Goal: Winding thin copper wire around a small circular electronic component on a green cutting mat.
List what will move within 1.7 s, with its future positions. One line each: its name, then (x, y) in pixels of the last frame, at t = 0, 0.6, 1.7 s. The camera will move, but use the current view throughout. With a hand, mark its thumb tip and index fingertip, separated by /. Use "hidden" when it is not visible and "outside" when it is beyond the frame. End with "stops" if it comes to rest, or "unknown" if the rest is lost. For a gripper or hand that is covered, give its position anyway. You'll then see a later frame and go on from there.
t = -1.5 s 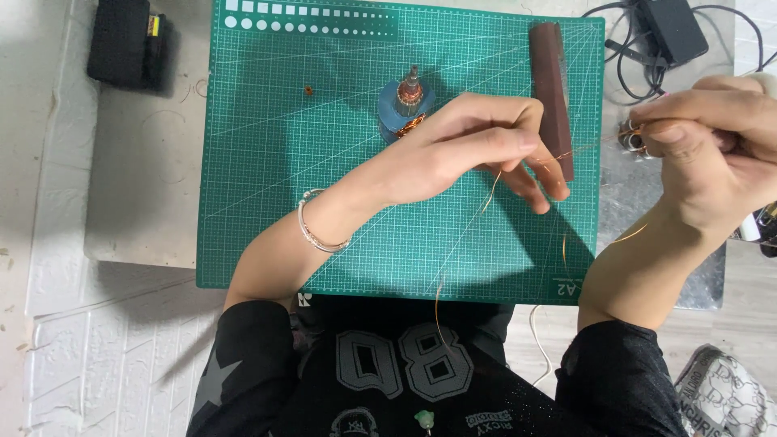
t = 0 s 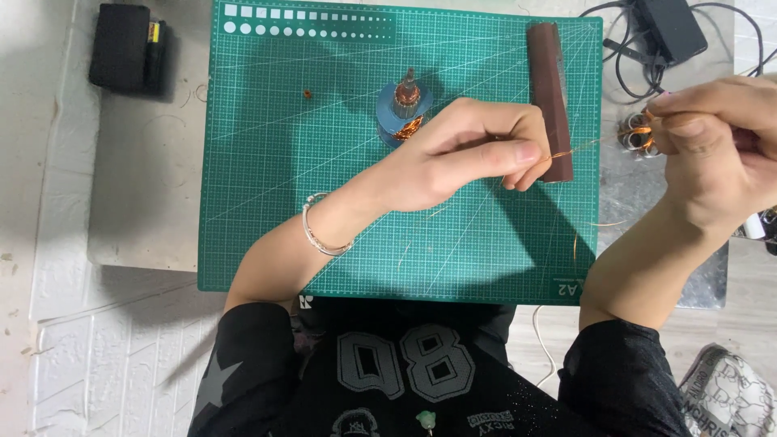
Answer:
thin copper wire: (589, 146) (587, 140) (598, 119)
left hand: (537, 151)/(508, 184) (522, 156)/(496, 180) (515, 141)/(505, 163)
right hand: (674, 108)/(655, 104) (703, 101)/(680, 97) (733, 79)/(702, 74)

